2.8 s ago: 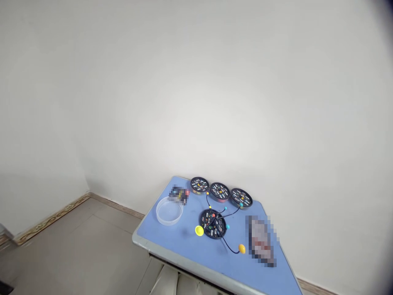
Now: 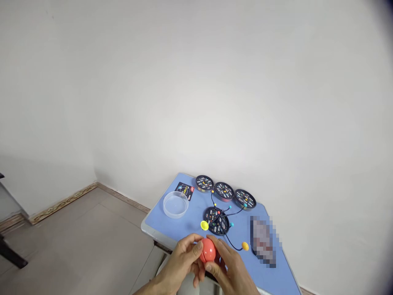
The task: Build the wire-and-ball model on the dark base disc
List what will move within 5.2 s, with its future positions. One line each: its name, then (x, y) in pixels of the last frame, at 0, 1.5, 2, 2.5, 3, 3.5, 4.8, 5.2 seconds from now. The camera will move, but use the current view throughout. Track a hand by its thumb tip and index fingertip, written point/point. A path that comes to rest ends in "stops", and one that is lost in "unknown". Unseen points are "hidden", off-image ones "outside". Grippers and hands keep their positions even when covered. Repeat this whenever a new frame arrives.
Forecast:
red two-piece plastic ball: (208, 250) (206, 247) (214, 252) (212, 250) (212, 259) (216, 245) (233, 235) (235, 239)
left hand: (203, 240)/(208, 248) (199, 232)/(210, 245) (207, 241)/(217, 263) (206, 242)/(212, 259) (208, 233)/(215, 267) (213, 241)/(221, 238) (234, 244)/(235, 232) (238, 252)/(236, 230)
right hand: (207, 264)/(202, 239) (208, 265)/(210, 230) (211, 267)/(210, 239) (212, 264)/(212, 238) (214, 272)/(209, 244) (215, 259)/(215, 231) (241, 234)/(230, 232) (242, 235)/(231, 241)

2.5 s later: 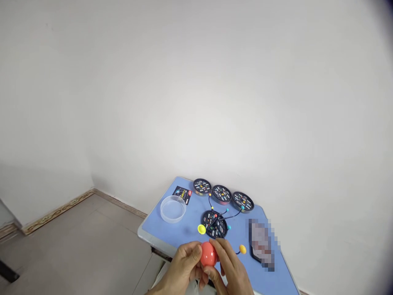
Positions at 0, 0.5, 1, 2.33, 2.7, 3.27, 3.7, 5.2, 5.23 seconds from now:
red two-piece plastic ball: (208, 254) (208, 264) (212, 249) (229, 238) (230, 242) (229, 246) (230, 242) (225, 212) (225, 212)
left hand: (201, 245)/(208, 263) (204, 237)/(211, 271) (208, 244)/(216, 241) (230, 248)/(231, 236) (234, 255)/(232, 233) (235, 258)/(235, 233) (237, 256)/(237, 228) (217, 222)/(219, 217) (217, 222)/(219, 217)
right hand: (208, 268)/(208, 241) (210, 277)/(204, 248) (210, 263)/(210, 234) (235, 237)/(225, 235) (237, 237)/(227, 244) (236, 237)/(227, 249) (234, 229)/(224, 240) (223, 207)/(226, 219) (223, 207)/(226, 219)

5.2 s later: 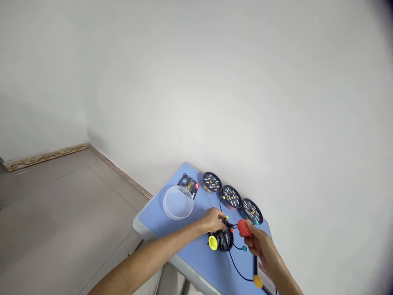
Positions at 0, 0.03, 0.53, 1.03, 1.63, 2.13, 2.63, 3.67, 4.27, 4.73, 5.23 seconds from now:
red two-piece plastic ball: (244, 228) (244, 227) (240, 227) (239, 226) (239, 226) (239, 226) (238, 225) stops
left hand: (227, 231)/(228, 224) (227, 231)/(229, 224) (232, 229)/(231, 228) (234, 230)/(232, 228) (234, 230)/(232, 229) (233, 231)/(231, 229) (232, 231)/(230, 232) (233, 229)/(229, 232) stops
right hand: (243, 221)/(242, 234) (243, 221)/(242, 234) (239, 220)/(243, 237) (235, 219)/(240, 237) (237, 218)/(240, 235) (235, 217)/(241, 236) (232, 219)/(240, 233) (232, 219)/(241, 232) (232, 222)/(232, 215) (236, 225)/(229, 218) (231, 221)/(234, 229)

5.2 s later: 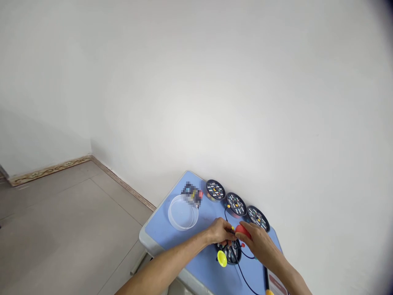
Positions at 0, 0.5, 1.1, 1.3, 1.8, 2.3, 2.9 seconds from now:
dark base disc with wires and balls: (229, 252) (229, 252) (229, 252) (229, 252) (227, 242) (227, 243) (230, 239)
left hand: (243, 239)/(235, 241) (241, 239)/(234, 240) (233, 229)/(228, 227) (220, 226)/(218, 226) (215, 228)/(215, 232) (213, 230)/(216, 231) (211, 224)/(214, 223)
right hand: (238, 230)/(241, 238) (241, 231)/(242, 235) (285, 246)/(282, 260) (277, 257)/(284, 277) (236, 247)/(237, 247) (237, 246)/(239, 249) (246, 243)/(246, 253)

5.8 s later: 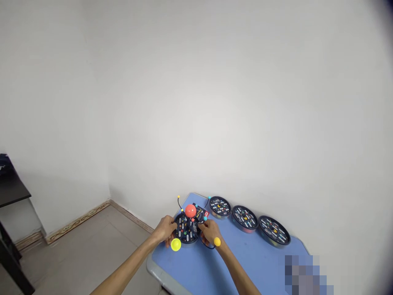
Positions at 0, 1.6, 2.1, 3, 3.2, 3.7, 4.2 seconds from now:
red two-piece plastic ball: (191, 211) (196, 188) stops
dark base disc with wires and balls: (187, 228) (193, 201) stops
round kit with dark printed lid: (219, 206) hidden (221, 211) (225, 234) (229, 248) (228, 262) (227, 264)
left hand: (176, 227)/(175, 229) (188, 201)/(186, 203) (188, 201)/(186, 202) unknown

